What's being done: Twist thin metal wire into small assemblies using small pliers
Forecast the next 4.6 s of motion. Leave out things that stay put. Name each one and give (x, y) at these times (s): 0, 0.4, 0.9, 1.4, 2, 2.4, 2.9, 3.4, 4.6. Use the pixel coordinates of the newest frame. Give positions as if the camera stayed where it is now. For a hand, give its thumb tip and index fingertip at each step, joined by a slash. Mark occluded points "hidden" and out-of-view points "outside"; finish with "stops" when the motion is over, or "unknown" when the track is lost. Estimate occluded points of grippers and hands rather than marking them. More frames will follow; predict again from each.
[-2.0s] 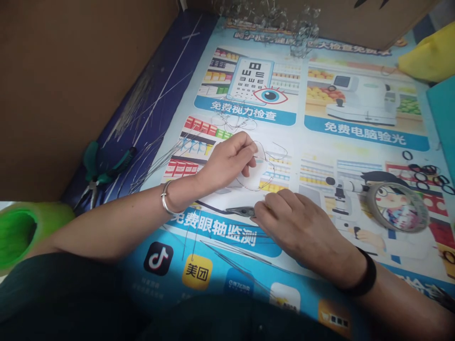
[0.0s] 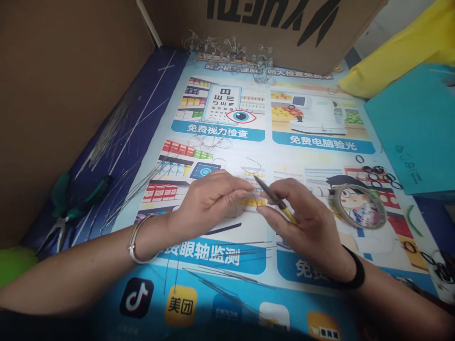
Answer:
yellow-handled needle-nose pliers: (275, 198) (274, 203) (273, 198) (267, 199) (260, 203) (260, 202) (259, 203) stops
thin looped wire assembly: (247, 192) (248, 196) (250, 197) (247, 199) (230, 190) (229, 190) (231, 193) stops
left hand: (246, 193)/(257, 195) (250, 200)/(261, 204) (250, 198)/(251, 202) (254, 197)/(250, 200) (228, 169)/(229, 169) (225, 170)/(223, 178) (226, 173)/(223, 181) (227, 176)/(225, 184) (237, 179)/(236, 183)
right hand: (263, 206)/(268, 200) (264, 209)/(267, 209) (260, 206)/(261, 209) (254, 204)/(257, 208) (268, 203)/(256, 224) (266, 198)/(254, 220) (264, 198)/(255, 220) (267, 196)/(255, 218) (260, 202)/(257, 222)

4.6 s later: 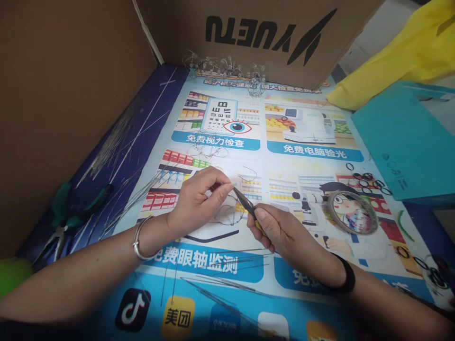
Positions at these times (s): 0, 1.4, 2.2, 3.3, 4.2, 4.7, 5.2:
right hand: (255, 208)/(253, 229) (260, 212)/(253, 224) (258, 209)/(259, 226) (258, 210)/(266, 226) (259, 209)/(265, 225) stops

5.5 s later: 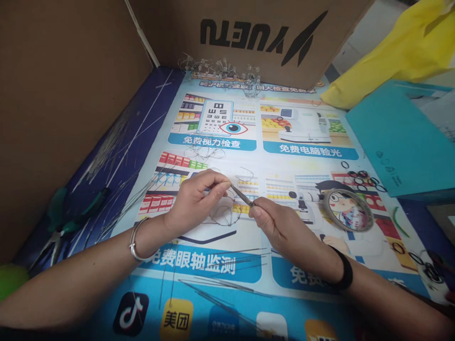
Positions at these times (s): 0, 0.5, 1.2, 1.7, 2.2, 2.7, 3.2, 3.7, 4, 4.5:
yellow-handled needle-nose pliers: (251, 205) (251, 208) (259, 200) (246, 216) (246, 214) (246, 214) (247, 214) (247, 215) (248, 217) (266, 193)
left hand: (228, 184)/(229, 188) (228, 187)/(226, 195) (225, 178)/(227, 182) (227, 181)/(229, 185) (228, 182)/(231, 186) (227, 182)/(230, 184) (229, 184)/(231, 184) (228, 187)/(231, 186) (227, 187)/(230, 186) (227, 183)/(237, 181)
right hand: (253, 208)/(259, 223) (253, 212)/(257, 221) (262, 198)/(262, 222) (252, 213)/(243, 235) (251, 211)/(245, 235) (250, 211)/(246, 234) (248, 210)/(247, 233) (249, 215)/(252, 241) (250, 218)/(248, 241) (263, 199)/(263, 201)

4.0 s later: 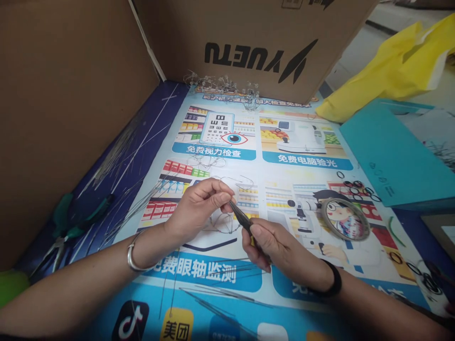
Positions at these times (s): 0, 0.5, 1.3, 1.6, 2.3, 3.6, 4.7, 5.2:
yellow-handled needle-nose pliers: (248, 224) (266, 202) (258, 208) (263, 209) (271, 212) (263, 214) (268, 208) (267, 205)
thin looped wire assembly: (227, 211) (229, 209) (227, 209) (228, 208) (231, 208) (229, 213) (233, 211) (236, 209)
left hand: (229, 195)/(231, 194) (229, 191)/(237, 189) (230, 194)/(238, 195) (223, 191)/(232, 188) (229, 194)/(237, 194) (230, 194)/(229, 207) (229, 198)/(230, 204) (228, 198)/(232, 201)
right hand: (251, 225)/(249, 248) (263, 207)/(262, 209) (256, 213)/(260, 220) (261, 213)/(264, 218) (270, 218)/(270, 221) (264, 220)/(270, 219) (267, 214)/(273, 215) (268, 210)/(276, 212)

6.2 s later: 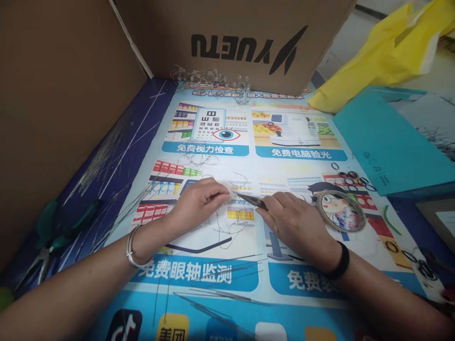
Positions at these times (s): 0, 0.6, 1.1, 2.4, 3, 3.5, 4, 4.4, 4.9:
yellow-handled needle-nose pliers: (259, 204) (253, 214) (252, 210) (251, 212) (252, 213) stops
thin looped wire assembly: (230, 208) (227, 214) (226, 221) (231, 224) stops
left hand: (227, 196)/(229, 199) (226, 196)/(226, 200) (228, 199)/(230, 203) (230, 202)/(232, 206) (230, 204)/(232, 208) (230, 206)/(232, 209) stops
right hand: (259, 210)/(268, 210) (254, 219)/(259, 216) (254, 215)/(260, 212) (254, 216)/(260, 217) (255, 217)/(260, 219) (255, 217)/(260, 219) (254, 218)/(259, 220) (258, 219)/(260, 222) (258, 219)/(260, 222)

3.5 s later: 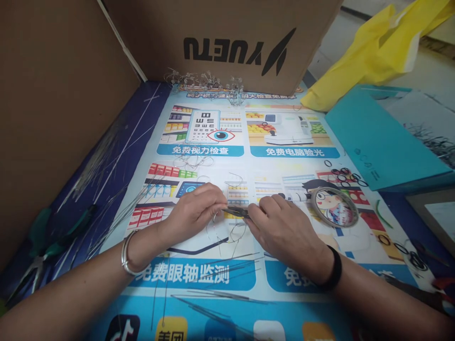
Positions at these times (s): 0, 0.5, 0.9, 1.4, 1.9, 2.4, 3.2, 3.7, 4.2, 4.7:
yellow-handled needle-nose pliers: (247, 213) (247, 214) (247, 214) (247, 216) (246, 216) (246, 217) (258, 202) (259, 205) (262, 208) (257, 209)
thin looped wire assembly: (227, 225) (227, 226) (228, 226) (227, 227) (227, 227) (227, 227) (225, 213) (225, 213) (228, 215) (228, 217)
left hand: (225, 206)/(227, 209) (224, 207)/(227, 210) (224, 207)/(227, 210) (224, 208)/(227, 211) (224, 206)/(227, 209) (223, 206)/(227, 209) (216, 195)/(218, 199) (216, 195)/(218, 199) (219, 199)/(221, 204) (219, 202)/(222, 202)
right hand: (250, 216)/(256, 218) (250, 217)/(255, 219) (254, 218)/(256, 221) (254, 218)/(256, 221) (249, 221)/(254, 222) (252, 220)/(254, 221) (260, 208)/(262, 206) (262, 210)/(264, 208) (265, 212)/(267, 211) (259, 213)/(263, 211)

